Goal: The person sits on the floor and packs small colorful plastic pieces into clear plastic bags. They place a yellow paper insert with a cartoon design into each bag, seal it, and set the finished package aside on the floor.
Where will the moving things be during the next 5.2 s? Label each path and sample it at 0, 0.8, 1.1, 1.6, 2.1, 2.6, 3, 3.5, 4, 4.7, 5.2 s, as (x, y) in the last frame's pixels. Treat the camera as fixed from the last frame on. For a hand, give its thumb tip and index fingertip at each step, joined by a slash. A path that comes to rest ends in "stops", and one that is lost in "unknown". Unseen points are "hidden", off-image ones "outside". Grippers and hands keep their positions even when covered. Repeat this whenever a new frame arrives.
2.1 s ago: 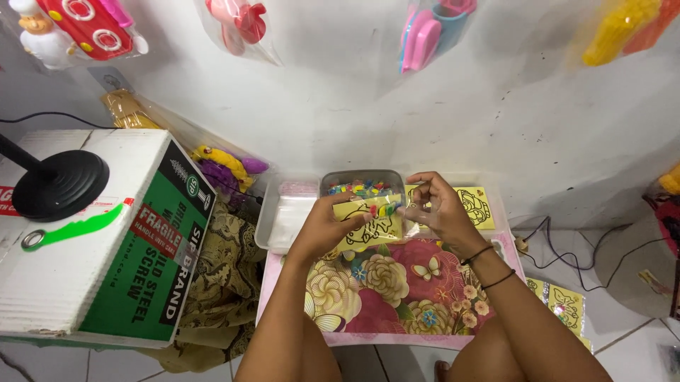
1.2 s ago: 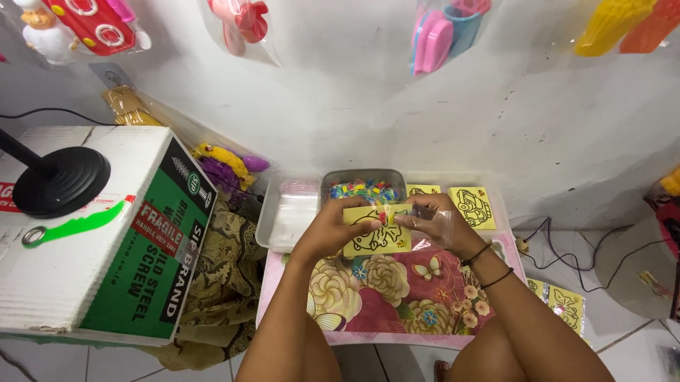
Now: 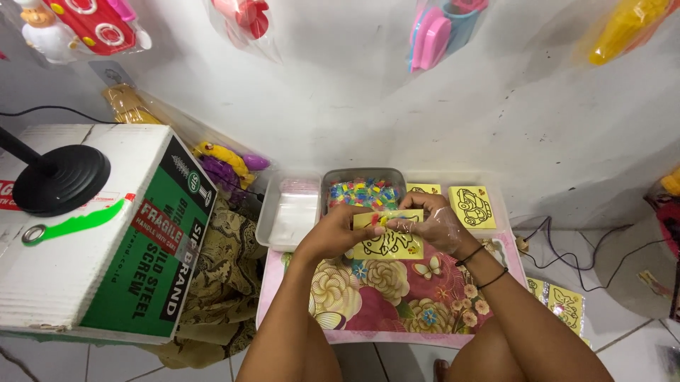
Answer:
clear plastic bag with yellow cartoon card and colorful pieces: (387, 235) (390, 236) (390, 234) (389, 236) (389, 234) (389, 235) (389, 234) (387, 233) (385, 226) (342, 182) (342, 183)
left hand: (378, 235)/(379, 231) (379, 239)/(382, 232) (377, 231)/(381, 226) (374, 235)/(378, 228) (375, 237)/(375, 229) (375, 237)/(376, 229) (374, 236)/(374, 229) (374, 232)/(376, 224) (372, 223)/(376, 218) (334, 182)/(332, 195) (332, 184)/(331, 193)
right hand: (390, 225)/(399, 220) (391, 227)/(400, 223) (390, 217)/(396, 218) (399, 221)/(399, 221) (393, 219)/(396, 218) (397, 224)/(395, 218) (397, 214)/(396, 215) (396, 218)/(393, 214) (391, 214)/(400, 214) (368, 216)/(367, 220) (344, 246)/(331, 236)

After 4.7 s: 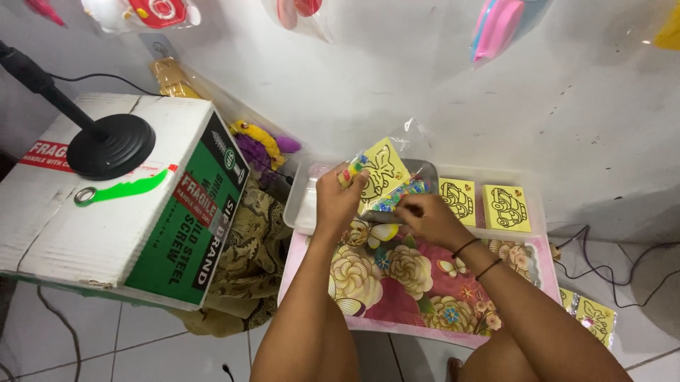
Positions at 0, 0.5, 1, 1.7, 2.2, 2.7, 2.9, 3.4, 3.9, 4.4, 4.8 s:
clear plastic bag with yellow cartoon card and colorful pieces: (377, 174) (377, 175) (385, 178) (383, 179) (384, 181) (388, 182) (390, 184) (392, 185) (396, 189) stops
left hand: (369, 174)/(365, 186) (367, 176)/(365, 184) (372, 178)/(368, 187) (373, 181)/(369, 187) (374, 182)/(371, 188) (377, 183)/(373, 191) (380, 185)/(374, 193) (384, 186)/(376, 197) (387, 189)/(383, 195) stops
right hand: (399, 211)/(397, 215) (371, 240)/(358, 229) (367, 246)/(367, 242) (368, 248)/(367, 244) (370, 242)/(370, 243) (371, 233)/(387, 240) (372, 235)/(394, 239) (397, 246)/(395, 243) (432, 263)/(427, 262) (430, 271)/(427, 270) (423, 261)/(418, 257)

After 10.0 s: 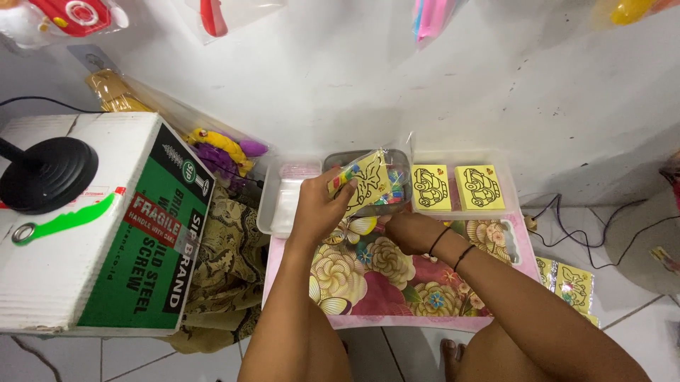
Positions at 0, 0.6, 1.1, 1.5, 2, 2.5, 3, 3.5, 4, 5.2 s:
clear plastic bag with yellow cartoon card and colorful pieces: (363, 181) (363, 181) (362, 181) (365, 182) (367, 181) (374, 188) (386, 201) (400, 211) (411, 205) (394, 201)
left hand: (355, 180)/(353, 188) (355, 181)/(352, 191) (353, 182)/(351, 190) (358, 183)/(354, 192) (361, 183)/(356, 196) (364, 189)/(358, 191) (377, 199)/(372, 198) (386, 209)/(382, 201) (405, 208)/(385, 196) (394, 206)/(376, 195)
right hand: (402, 242)/(402, 240) (403, 241)/(401, 239) (401, 236)/(400, 237) (430, 212)/(428, 207) (454, 180)/(456, 175) (457, 160)/(449, 154) (438, 193)/(446, 177) (448, 200)/(448, 193) (444, 202)/(441, 197) (482, 163)/(430, 183)

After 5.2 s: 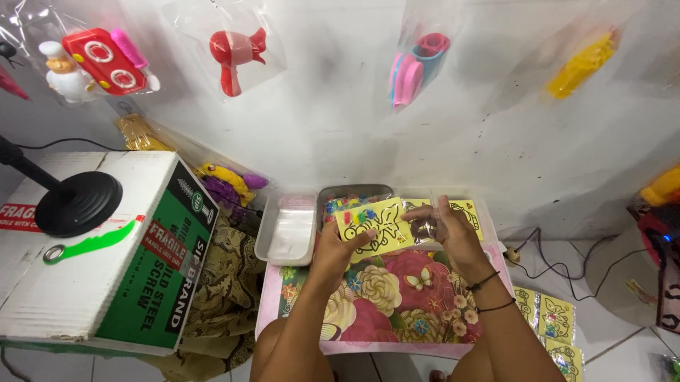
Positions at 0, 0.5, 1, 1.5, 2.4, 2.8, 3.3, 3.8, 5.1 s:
clear plastic bag with yellow cartoon card and colorful pieces: (375, 228) (370, 225) (367, 226) (368, 227) (370, 232) (380, 238) (379, 239) (375, 235) (384, 246)
left hand: (375, 233)/(361, 223) (369, 232)/(360, 224) (366, 232)/(358, 224) (368, 233)/(360, 226) (368, 237)/(357, 228) (375, 245)/(370, 234) (372, 247)/(370, 232) (370, 243)/(365, 231) (374, 242)/(374, 232)
right hand: (448, 195)/(406, 212) (446, 197)/(400, 209) (439, 201)/(388, 223) (413, 222)/(387, 228) (432, 205)/(399, 215) (414, 219)/(385, 221) (421, 211)/(387, 219) (426, 209)/(415, 207) (402, 230)/(408, 181)

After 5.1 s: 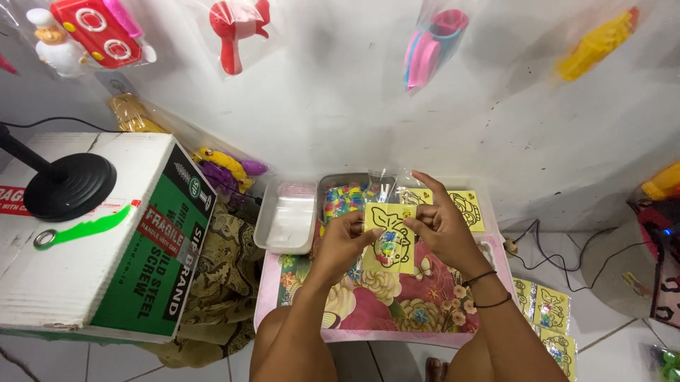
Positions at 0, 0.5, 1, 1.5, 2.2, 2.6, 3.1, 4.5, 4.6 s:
clear plastic bag with yellow cartoon card and colorful pieces: (389, 237) (387, 236) (389, 235) (389, 237) (391, 234) (387, 237) (391, 240) (474, 202) (496, 202)
left hand: (379, 233)/(378, 223) (378, 232)/(376, 224) (379, 228)/(372, 219) (364, 216)/(367, 195) (365, 215)/(366, 213) (360, 213)/(362, 213) (366, 215)/(365, 214) (382, 238)/(382, 239) (383, 238)/(384, 237)
right hand: (408, 221)/(416, 171) (409, 222)/(416, 171) (411, 220)/(414, 175) (413, 223)/(405, 202) (415, 214)/(408, 208) (412, 216)/(409, 215) (416, 211)/(410, 217) (494, 182)/(494, 194) (522, 184)/(519, 195)

